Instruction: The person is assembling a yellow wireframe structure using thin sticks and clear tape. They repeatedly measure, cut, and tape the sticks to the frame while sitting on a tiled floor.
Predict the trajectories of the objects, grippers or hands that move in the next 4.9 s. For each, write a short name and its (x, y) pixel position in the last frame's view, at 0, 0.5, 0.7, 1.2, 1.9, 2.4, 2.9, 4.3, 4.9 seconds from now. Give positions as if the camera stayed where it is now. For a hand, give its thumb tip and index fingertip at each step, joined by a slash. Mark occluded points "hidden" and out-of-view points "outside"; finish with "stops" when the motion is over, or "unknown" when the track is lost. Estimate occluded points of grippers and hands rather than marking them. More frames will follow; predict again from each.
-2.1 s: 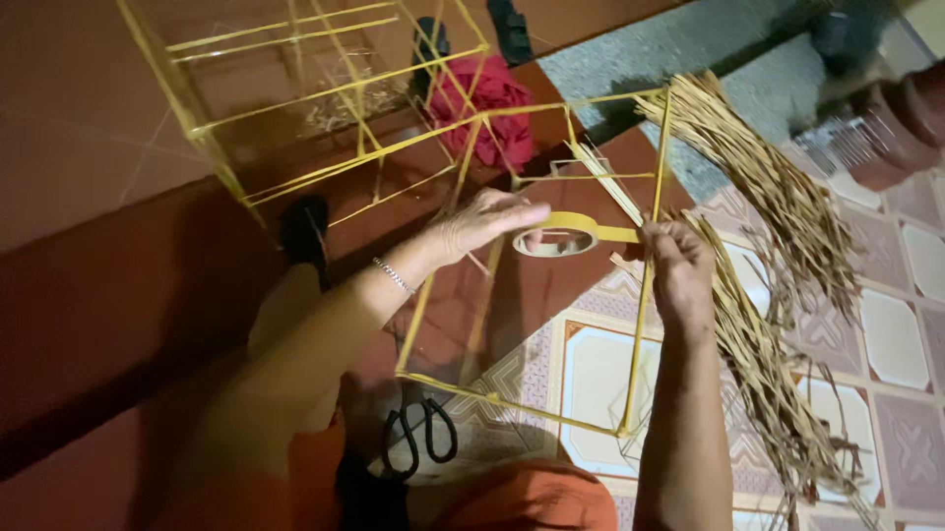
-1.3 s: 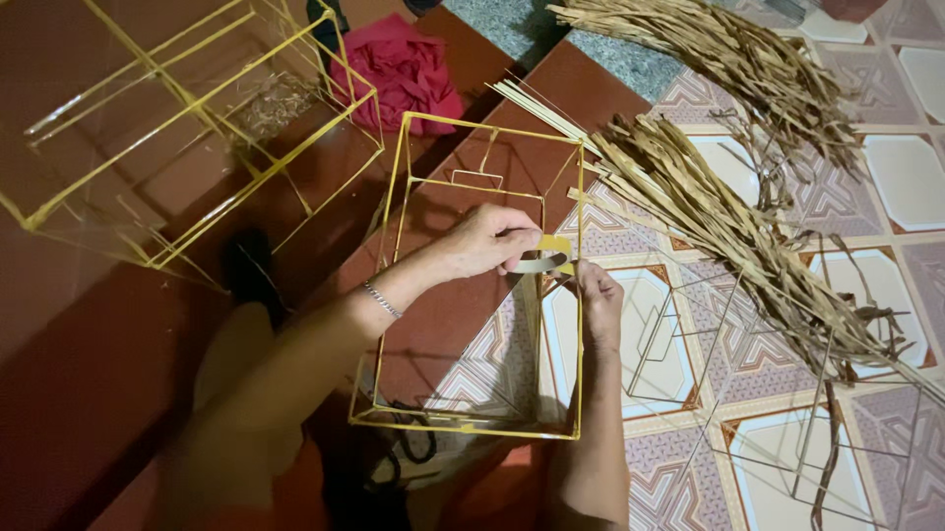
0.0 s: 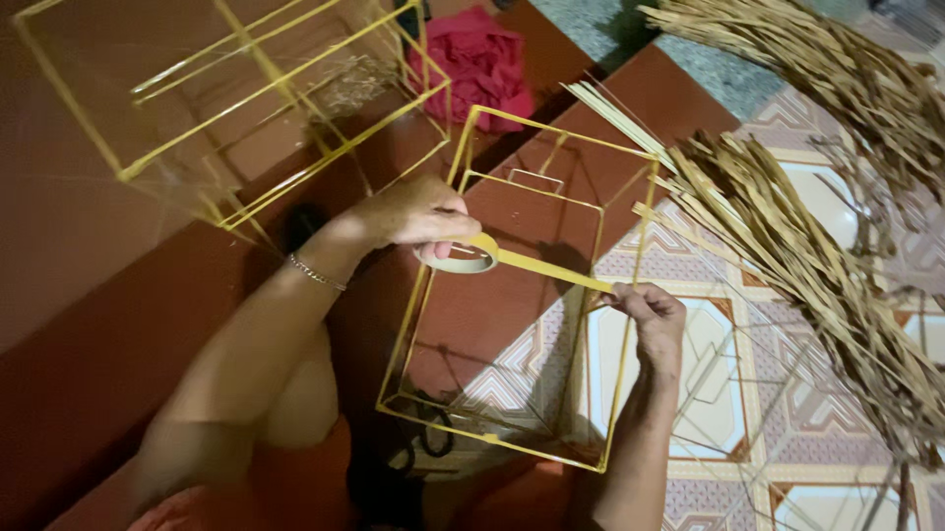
roll of yellow tape: (461, 254) (433, 243) (422, 240) (399, 231) (401, 238) (407, 231) (410, 233) (405, 239) (409, 240)
left hand: (474, 228)/(457, 243) (425, 244)/(394, 239) (429, 241)/(402, 235) (454, 246)/(454, 248) (457, 252)/(465, 246) (467, 243)/(466, 247) (473, 244)/(468, 245) stops
right hand: (623, 289)/(619, 293) (626, 288)/(625, 292) (627, 286)/(625, 290) (625, 288)/(644, 281) (616, 285)/(630, 290) (522, 268)/(516, 254) (592, 284)/(573, 273) (569, 269)/(573, 278) (513, 258)/(526, 259)

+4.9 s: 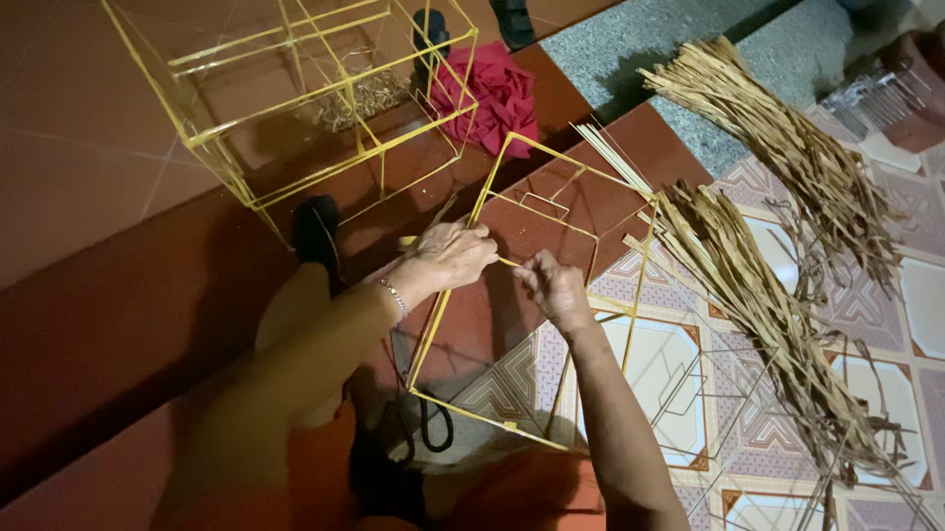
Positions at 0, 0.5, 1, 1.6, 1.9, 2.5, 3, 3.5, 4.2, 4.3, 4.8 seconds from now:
yellow taped wire box frame: (532, 292) (532, 291) (529, 293) (539, 296) (557, 289) (565, 291) (563, 294) (552, 283) (555, 294) stops
roll of yellow tape: (422, 243) (429, 243) (431, 243) (436, 248) (442, 255) (455, 269) (458, 289) (496, 236) (592, 270) (585, 268) (496, 240)
left hand: (489, 256)/(478, 256) (478, 255)/(477, 259) (480, 256)/(479, 261) (489, 259)/(483, 259) (489, 268)/(513, 244) (456, 268)/(453, 263) (478, 268)/(465, 278) (491, 204)/(474, 245) (605, 248)/(596, 269) (608, 249)/(597, 266) (534, 237)/(514, 222)
right hand: (518, 268)/(530, 270) (520, 260)/(518, 273) (511, 270)/(534, 273) (577, 271)/(598, 277) (598, 255)/(606, 259) (507, 267)/(499, 262) (490, 268)/(498, 268) (580, 226)/(580, 236) (639, 277)/(628, 284) (636, 276)/(624, 282) (639, 276)/(634, 275)

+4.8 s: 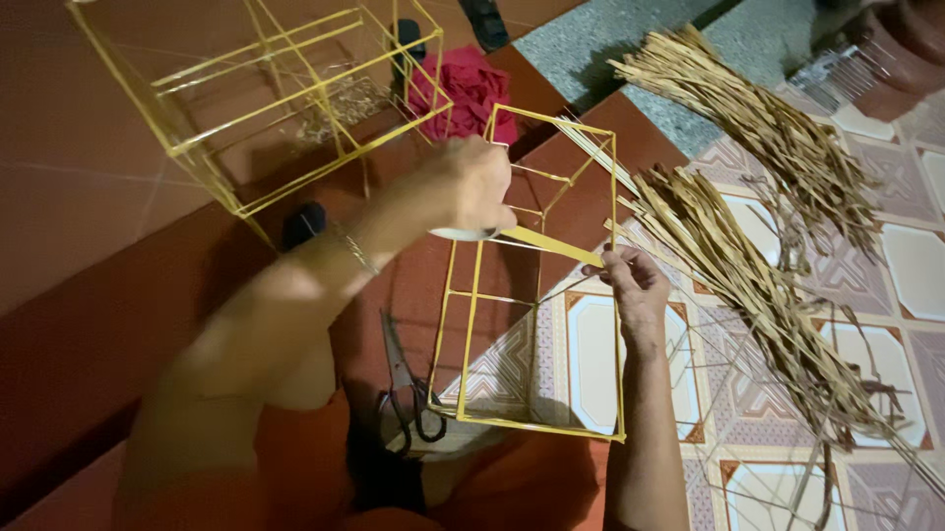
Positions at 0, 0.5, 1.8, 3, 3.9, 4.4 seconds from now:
roll of yellow tape: (465, 227) hidden hidden hidden (452, 257) (482, 276)
left hand: (502, 221)/(481, 208) (482, 235)/(461, 216) (501, 257)/(484, 250) (518, 258)/(501, 256) (513, 255)/(501, 257) (493, 252)/(502, 227)
right hand: (609, 257)/(606, 256) (609, 256)/(610, 253) (593, 259)/(597, 258) (605, 246)/(613, 244) (427, 457)/(428, 445) (434, 423)/(440, 401)

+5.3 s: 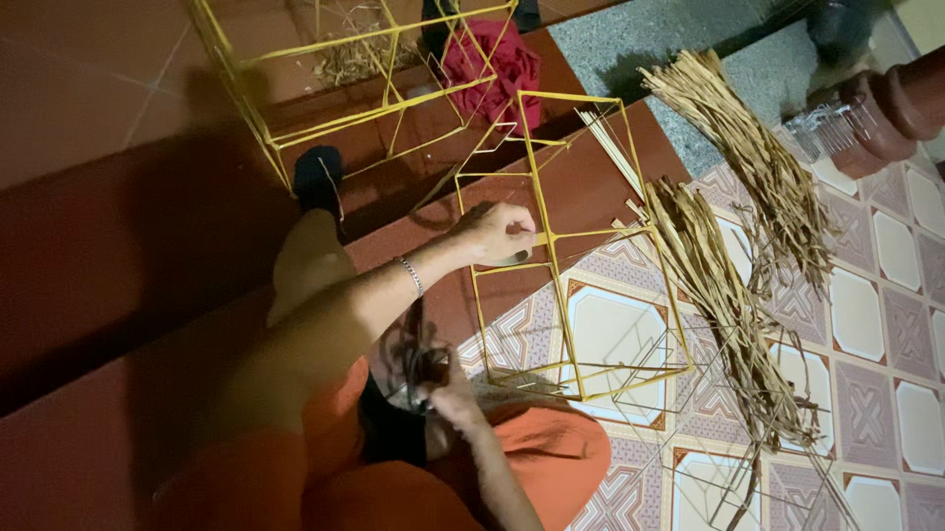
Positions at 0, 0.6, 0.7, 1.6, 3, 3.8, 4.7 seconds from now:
roll of yellow tape: (505, 252) (506, 259) (511, 256) (511, 266) (474, 259) (516, 284) (509, 285)
black-handled scissors: (415, 354) (535, 382) (550, 380) (575, 305) (490, 352) (440, 350) (440, 350)
left hand: (533, 239)/(528, 237) (537, 241)/(533, 235) (538, 241)/(536, 235) (544, 245)/(537, 241) (511, 238)/(504, 238) (548, 249)/(541, 249) (535, 245)/(531, 249)
right hand: (421, 387)/(429, 346) (545, 423)/(540, 381) (579, 419)/(540, 398) (605, 308)/(580, 335) (491, 365)/(495, 342) (477, 391)/(483, 388) (655, 377)/(651, 362)

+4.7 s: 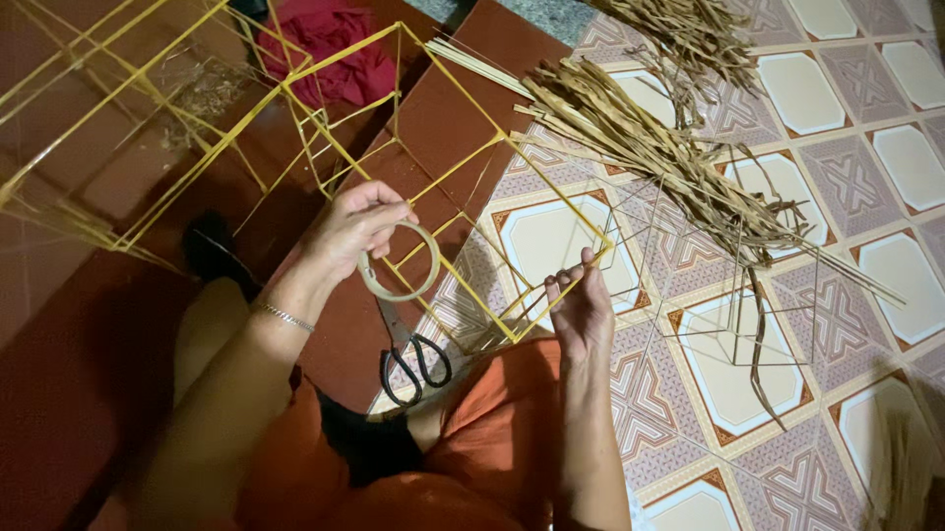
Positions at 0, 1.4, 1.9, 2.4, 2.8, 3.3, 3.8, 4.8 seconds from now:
yellow taped wire box frame: (443, 184) (454, 174) (481, 154) (471, 161) (455, 186) (447, 187) (425, 161) (422, 163)
roll of yellow tape: (399, 260) (317, 257) (342, 252) (375, 261) (380, 279) (389, 297) (340, 283) (337, 284)
left hand: (402, 208)/(401, 214) (339, 214)/(333, 216) (370, 242)/(360, 244) (408, 249)/(396, 249) (413, 254)/(406, 253) (418, 269)/(412, 271) (360, 259)/(358, 263) (367, 260)/(359, 262)
right hand: (593, 270)/(586, 256) (607, 243)/(584, 239) (685, 189)/(642, 190) (681, 165)/(630, 157) (611, 182)/(612, 179) (576, 261)/(567, 256) (547, 231)/(555, 224) (433, 252)/(432, 245)

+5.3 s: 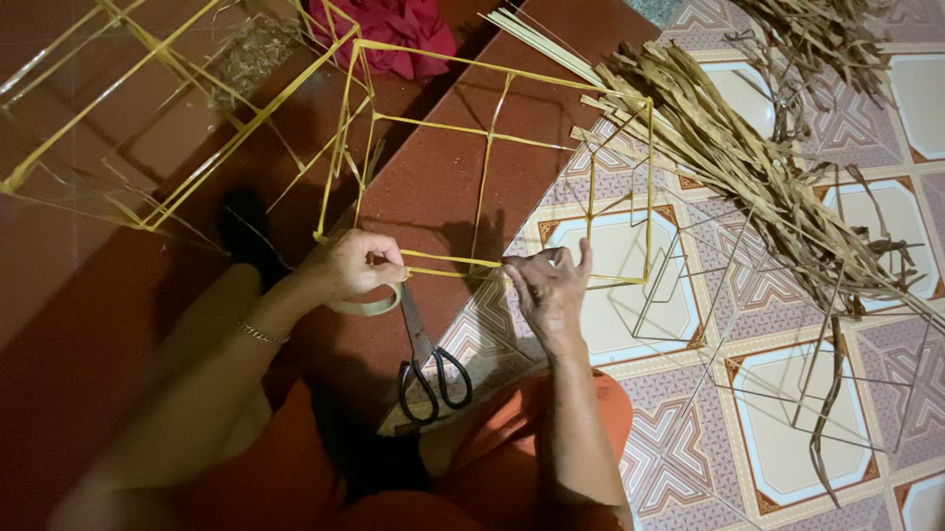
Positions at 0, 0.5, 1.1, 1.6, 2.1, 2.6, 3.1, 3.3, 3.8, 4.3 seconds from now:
yellow taped wire box frame: (487, 171) (521, 176) (517, 177) (522, 186) (482, 163) (535, 174) outside outside outside outside
roll of yellow tape: (363, 295) (318, 280) (352, 293) (360, 300) (277, 278) (255, 251) (247, 237) (262, 239) (270, 237) (287, 239)
left hand: (400, 275)/(395, 274) (346, 249)/(342, 244) (378, 270)/(373, 273) (392, 282)/(379, 281) (314, 258)/(300, 254) (266, 211)/(270, 210) (273, 198)/(270, 198) (293, 205)/(287, 203) (299, 207)/(291, 205) (323, 216)/(314, 211)
right hand: (507, 266)/(510, 263) (573, 270)/(584, 263) (445, 260)/(454, 262) (449, 268)/(476, 272) (640, 242)/(658, 224) (706, 256)/(683, 245) (667, 106)/(640, 110) outside outside outside

